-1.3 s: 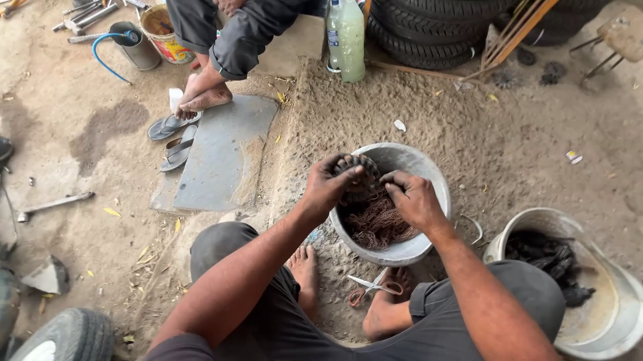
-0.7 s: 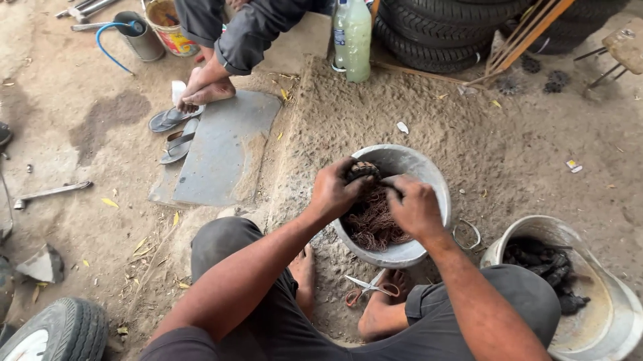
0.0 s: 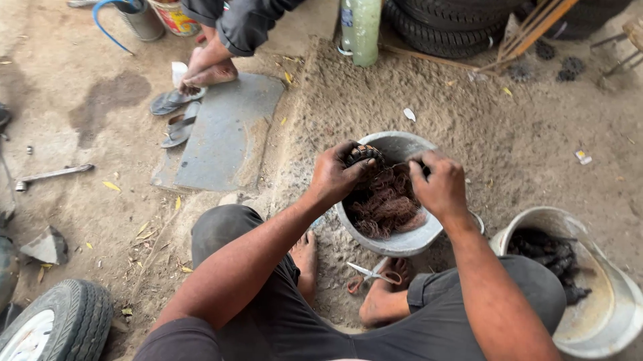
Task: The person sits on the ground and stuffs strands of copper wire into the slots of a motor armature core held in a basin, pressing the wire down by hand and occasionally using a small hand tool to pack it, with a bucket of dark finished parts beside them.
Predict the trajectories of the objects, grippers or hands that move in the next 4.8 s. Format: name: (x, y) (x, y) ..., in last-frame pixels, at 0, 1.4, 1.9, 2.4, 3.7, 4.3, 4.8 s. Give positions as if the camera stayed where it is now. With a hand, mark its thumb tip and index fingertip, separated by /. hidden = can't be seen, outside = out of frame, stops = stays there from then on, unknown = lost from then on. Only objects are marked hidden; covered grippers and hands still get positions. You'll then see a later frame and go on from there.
copper wire strand: (394, 163) (394, 174) (398, 178) (393, 180) (395, 171) stops
right hand: (412, 164)/(410, 161) (406, 178)/(405, 175) (406, 186)/(409, 180) (417, 179)/(417, 176) (409, 172)/(405, 174) (410, 167)/(408, 170) (405, 168)/(402, 170)

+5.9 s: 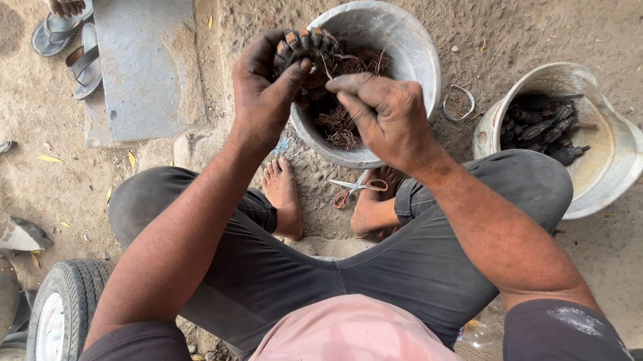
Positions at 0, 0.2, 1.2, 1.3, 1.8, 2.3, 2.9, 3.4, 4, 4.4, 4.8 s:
round slotted motor core: (306, 58) (309, 59) (314, 54) (313, 59) (327, 73) (328, 84) (342, 75) (326, 62) (312, 59) (302, 61) (288, 56)
copper wire strand: (328, 70) (346, 55) (345, 61) (345, 60) (343, 54) (340, 48) (351, 67) (345, 79) (356, 75) (346, 80) (371, 61)
left hand: (306, 62)/(299, 39) (309, 62)/(300, 36) (318, 67)/(308, 40) (314, 70)/(304, 41) (330, 86)/(321, 55) (324, 94)/(320, 68) (337, 88)/(335, 62) (292, 71)/(314, 20) (303, 61)/(299, 19) (291, 60)/(290, 25) (267, 44)/(276, 25)
right hand: (343, 92)/(336, 88) (365, 64)/(361, 61) (345, 71)/(356, 71) (353, 68)/(365, 62) (349, 66)/(357, 66) (352, 69)/(352, 72) (359, 60)/(361, 67) (358, 84)/(365, 85) (373, 66)/(371, 68) (374, 69)/(372, 75) (446, 48)/(431, 64)

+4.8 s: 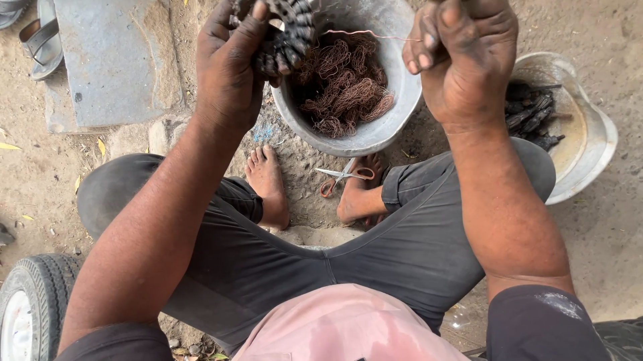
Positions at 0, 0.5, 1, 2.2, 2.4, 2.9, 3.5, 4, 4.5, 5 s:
round slotted motor core: (278, 30) (288, 37) (252, 67) (289, 142) stops
copper wire strand: (372, 35) (325, 74) hidden (370, 41) (375, 17) hidden hidden hidden hidden hidden
left hand: (258, 12)/outside (258, 8)/outside (253, 55)/(245, 47) (341, 60)/(338, 22) (336, 54)/(338, 39) (308, 5)/outside (349, 41)/(351, 37) (354, 31)/(361, 26) (339, 36)/(340, 29) outside
right hand: (453, 21)/(434, 40) (346, 43)/(329, 45) (437, 22)/(444, 40) (409, 27)/(411, 28) outside (326, 78)/(329, 72) (385, 13)/(383, 11) (372, 18)/(371, 7) (370, 18)/(374, 9) (347, 51)/(347, 43)

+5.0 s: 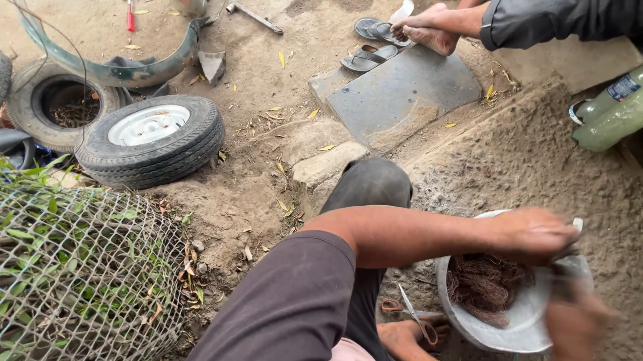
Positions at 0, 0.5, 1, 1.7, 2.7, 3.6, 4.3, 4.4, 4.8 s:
left hand: (593, 254)/(580, 248) (607, 266)/(610, 255) (624, 248)/(635, 262) (583, 245)/(573, 247) (581, 306)/(570, 308) (569, 283)/(552, 271) (583, 270)/(591, 286) (585, 274)/(594, 287) (563, 277)/(558, 256)
right hand: (536, 282)/(541, 279) (505, 271)/(513, 276) (514, 281)/(521, 272) (494, 265)/(502, 266) (538, 284)/(535, 271) (541, 282)/(548, 268) (535, 268)/(562, 262) (536, 267)/(560, 263) (539, 271)/(579, 262)

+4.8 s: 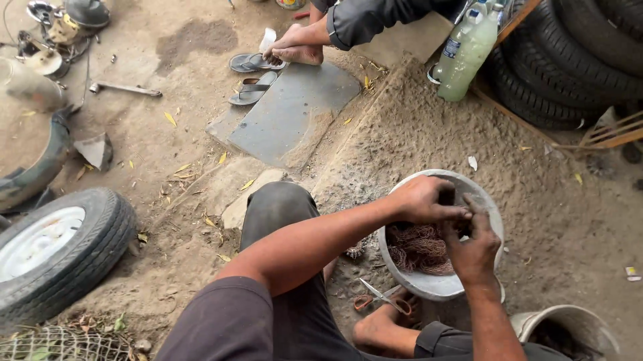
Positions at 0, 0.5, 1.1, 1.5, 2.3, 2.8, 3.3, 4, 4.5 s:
copper wire strand: (462, 219) hidden hidden hidden (470, 236) (470, 232) (473, 230) (477, 227) (475, 224)
left hand: (460, 215)/(452, 199) (467, 205)/(452, 203) (475, 191)/(470, 198) (467, 194)/(467, 190) (470, 216)/(464, 234) (474, 216)/(466, 234) (479, 231)/(474, 225) (487, 218)/(478, 231) (485, 216)/(481, 215)
right hand: (443, 218)/(465, 197) (442, 227)/(454, 219) (447, 193)/(458, 197) (490, 216)/(502, 216) (475, 248)/(488, 245) (476, 238)/(491, 236) (477, 256)/(484, 241) (485, 226)/(492, 222) (483, 231)/(483, 233)

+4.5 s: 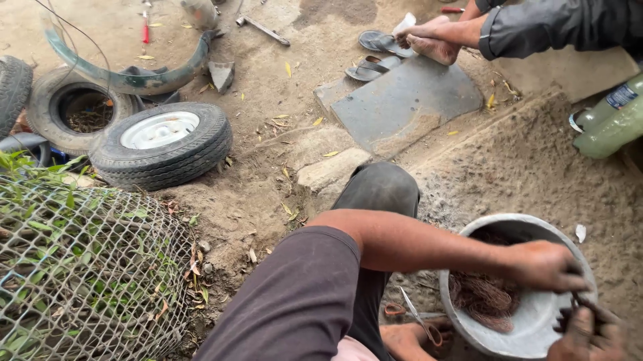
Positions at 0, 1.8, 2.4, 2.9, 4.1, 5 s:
round slotted motor core: hidden hidden (403, 254) (450, 246) (519, 260) (511, 246)
copper wire strand: (575, 297) hidden hidden hidden hidden (563, 287)
left hand: (597, 294)/(588, 291) (556, 225)/(554, 206) (547, 230)/(541, 219) (552, 216)/(547, 213) (548, 254)/(551, 236) (558, 225)/(557, 232)
right hand: (582, 308)/(578, 310) (403, 246)/(424, 228) (403, 231)/(417, 234) (442, 243)/(460, 243) (579, 306)/(583, 283) (573, 299)/(574, 302)

